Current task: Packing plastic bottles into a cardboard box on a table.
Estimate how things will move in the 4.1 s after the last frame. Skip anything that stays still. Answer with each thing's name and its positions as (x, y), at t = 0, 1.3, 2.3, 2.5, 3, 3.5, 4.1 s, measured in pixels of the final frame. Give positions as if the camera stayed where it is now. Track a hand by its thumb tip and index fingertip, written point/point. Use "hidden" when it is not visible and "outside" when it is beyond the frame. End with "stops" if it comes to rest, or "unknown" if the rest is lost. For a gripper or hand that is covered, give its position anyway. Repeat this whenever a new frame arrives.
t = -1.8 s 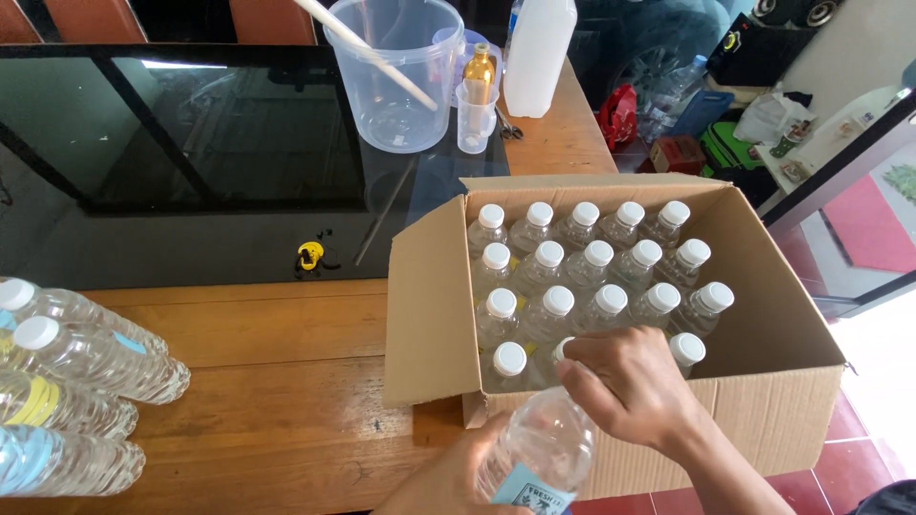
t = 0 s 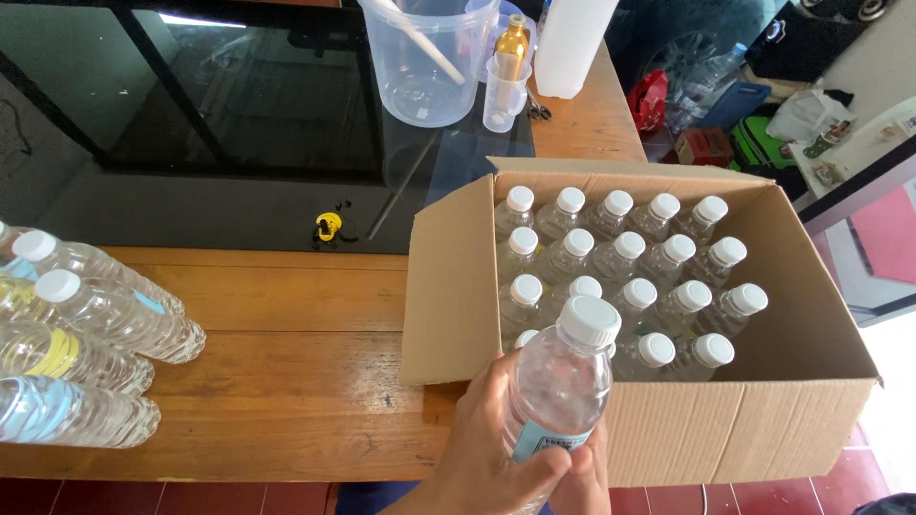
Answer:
clear plastic bottle with blue label: (555, 401) (546, 409) (566, 415) (564, 410) (571, 422) (558, 431) (568, 445)
left hand: (560, 456)/(538, 351) (536, 432)/(518, 340) (519, 417)/(524, 343) (510, 413)/(521, 341) (531, 454)/(525, 348) (510, 449)/(534, 373) outside/(559, 382)

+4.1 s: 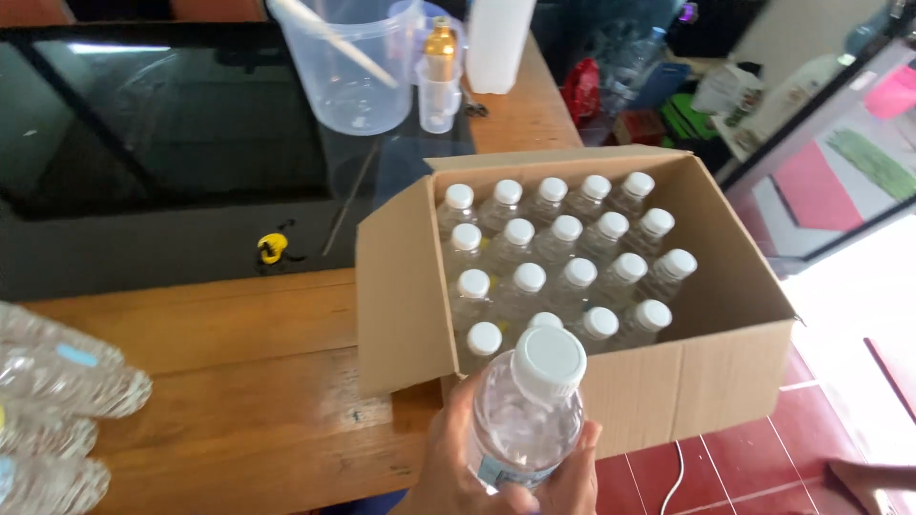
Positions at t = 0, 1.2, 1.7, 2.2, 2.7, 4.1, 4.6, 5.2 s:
clear plastic bottle with blue label: (524, 422) (742, 269) (692, 306) (686, 314) stops
clear plastic bottle with blue label: (69, 378) (69, 378) (69, 378) (69, 378) (69, 378) (60, 375) (197, 370) (468, 407)
left hand: (523, 489)/(502, 363) (753, 301)/(738, 238) (694, 307)/(720, 256) (699, 301)/(715, 271) (488, 321)/(506, 266) (48, 400)/outside (181, 415)/(238, 389) (413, 471)/(459, 394)
right hand: (570, 438)/(567, 431) (777, 240)/(797, 211) (686, 303)/(706, 287) (688, 300)/(694, 292) (571, 283)/(560, 257) outside (105, 359)/(115, 334) (449, 358)/(442, 330)

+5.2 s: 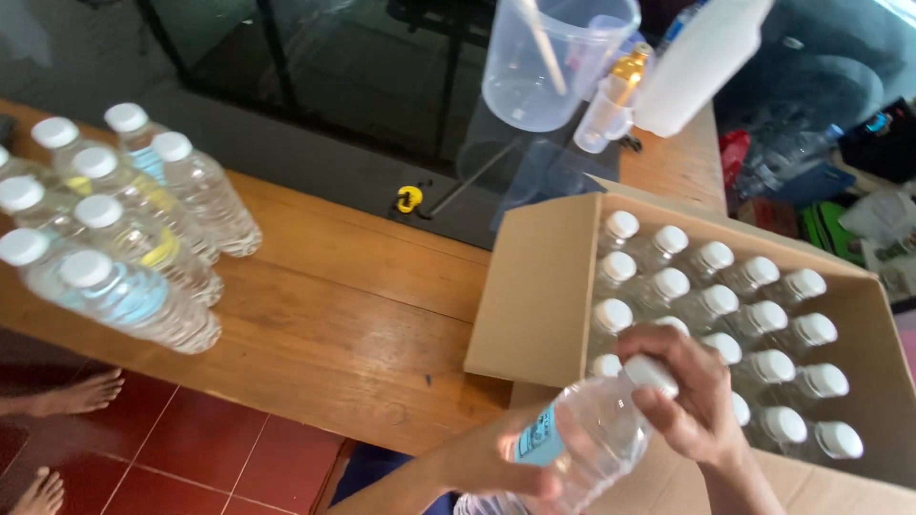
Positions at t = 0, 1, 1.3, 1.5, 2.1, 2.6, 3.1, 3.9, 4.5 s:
clear plastic bottle with blue label: (580, 436) (570, 442) (594, 449) (598, 437) (586, 413) (595, 436) (587, 397) (607, 400) (607, 396)
left hand: (550, 481)/(586, 422) (600, 457)/(628, 489) outside/(648, 424) outside/(641, 405) (664, 490)/(623, 385) (667, 491)/(643, 426) (671, 439)/(658, 367) (673, 407)/(658, 349) (710, 427)/(650, 317)
right hand: (642, 395)/(618, 359) (678, 353)/(681, 388) (739, 382)/(707, 390) (730, 379)/(754, 416) (703, 350)/(731, 391) (731, 363)/(698, 368) (701, 412)/(666, 336) (701, 429)/(654, 360) (675, 406)/(668, 350)

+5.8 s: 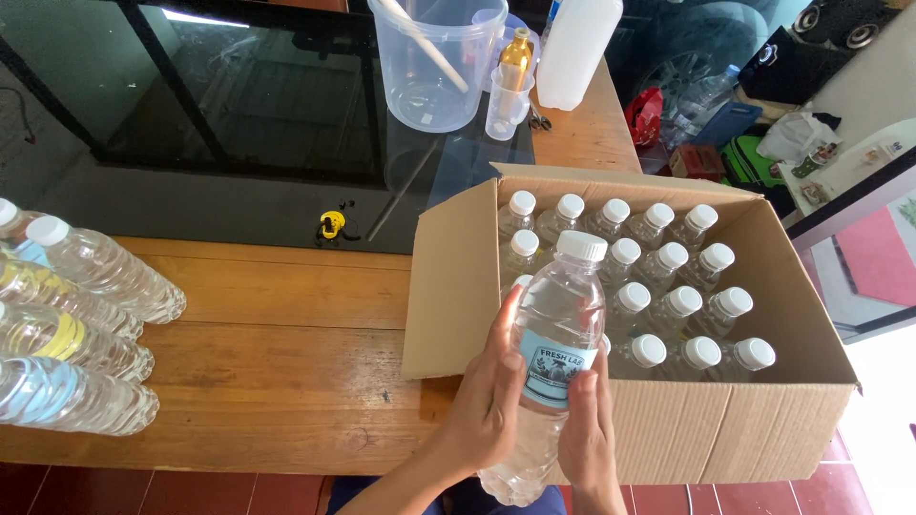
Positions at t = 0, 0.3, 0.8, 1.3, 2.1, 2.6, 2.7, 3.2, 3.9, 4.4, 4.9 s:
clear plastic bottle with blue label: (547, 372) (551, 372) (558, 381) (622, 362) (890, 183) (765, 220) (750, 232) hidden hidden hidden hidden
clear plastic bottle with blue label: (67, 396) (67, 396) (67, 396) (67, 396) (67, 396) (67, 396) (67, 396) (67, 396) (67, 396) (67, 396) outside
left hand: (514, 353)/(518, 285) (516, 355)/(519, 284) (529, 367)/(531, 293) (650, 403)/(639, 309) (888, 209)/(896, 126) (756, 211)/(805, 186) (745, 217)/(771, 202) (744, 217)/(752, 220) (366, 308)/(377, 279) (85, 450)/(69, 436) (57, 416)/outside
right hand: (592, 369)/(582, 316) (619, 363)/(577, 308) (584, 396)/(593, 328) (693, 373)/(655, 306) outside (772, 207)/(779, 191) (750, 212)/(757, 204) (749, 228)/(754, 198) (412, 284)/(397, 261) (173, 376)/(168, 354) outside

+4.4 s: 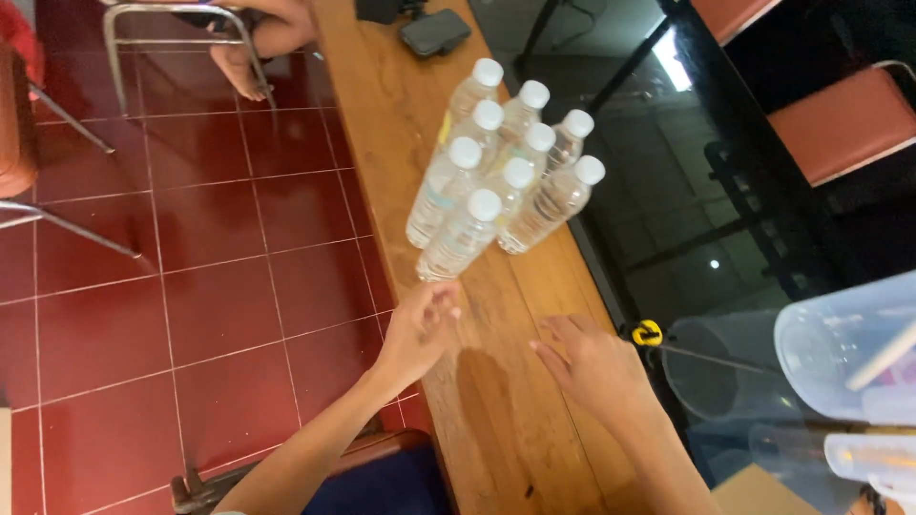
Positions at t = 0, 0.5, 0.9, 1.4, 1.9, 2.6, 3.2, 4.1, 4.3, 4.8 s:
clear plastic bottle with blue label: (458, 240) (479, 236) (497, 272) (515, 299) (541, 481) outside outside outside outside outside
left hand: (456, 314)/(460, 294) (466, 271)/(434, 227) (455, 290)/(432, 246) (486, 319)/(485, 258) (557, 474)/(579, 452) outside outside outside outside outside
right hand: (538, 348)/(546, 326) (456, 201)/(490, 189) (494, 236)/(490, 226) (522, 278)/(520, 244) (632, 399)/(641, 432) outside outside outside outside outside

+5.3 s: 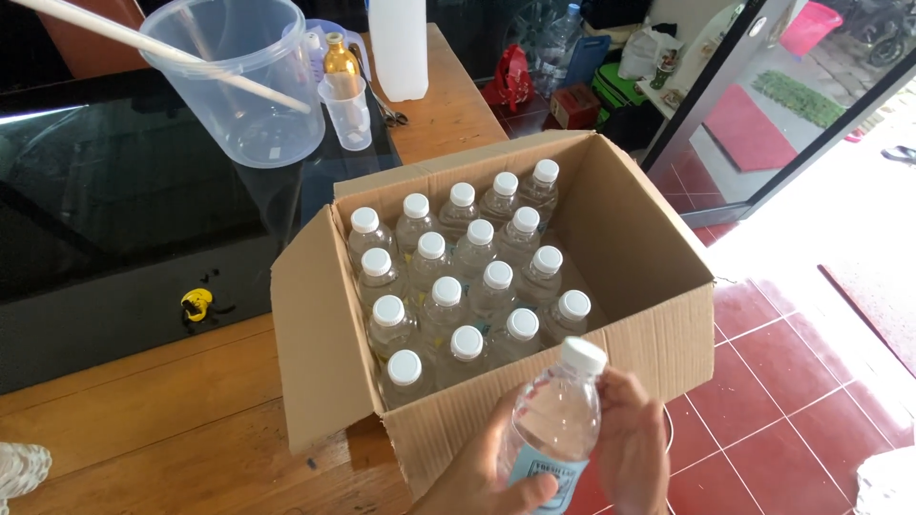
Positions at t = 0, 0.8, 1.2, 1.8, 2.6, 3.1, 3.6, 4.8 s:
clear plastic bottle with blue label: (551, 441) (588, 440) (605, 431) (614, 419) (591, 414) (591, 415) (605, 378) (575, 329)
left hand: (547, 478)/(566, 380) (598, 461)/(572, 383) (584, 415)/(592, 365) (598, 438)/(566, 347) (589, 431)/(555, 346) (565, 418)/(551, 348) (606, 398)/(579, 302) (558, 323)/(581, 265)
right hand: (654, 399)/(582, 379) (610, 458)/(603, 393) (654, 431)/(610, 372) (634, 436)/(609, 370) (600, 433)/(608, 367) (639, 433)/(622, 372) (626, 394)/(601, 336) (598, 339)/(579, 284)

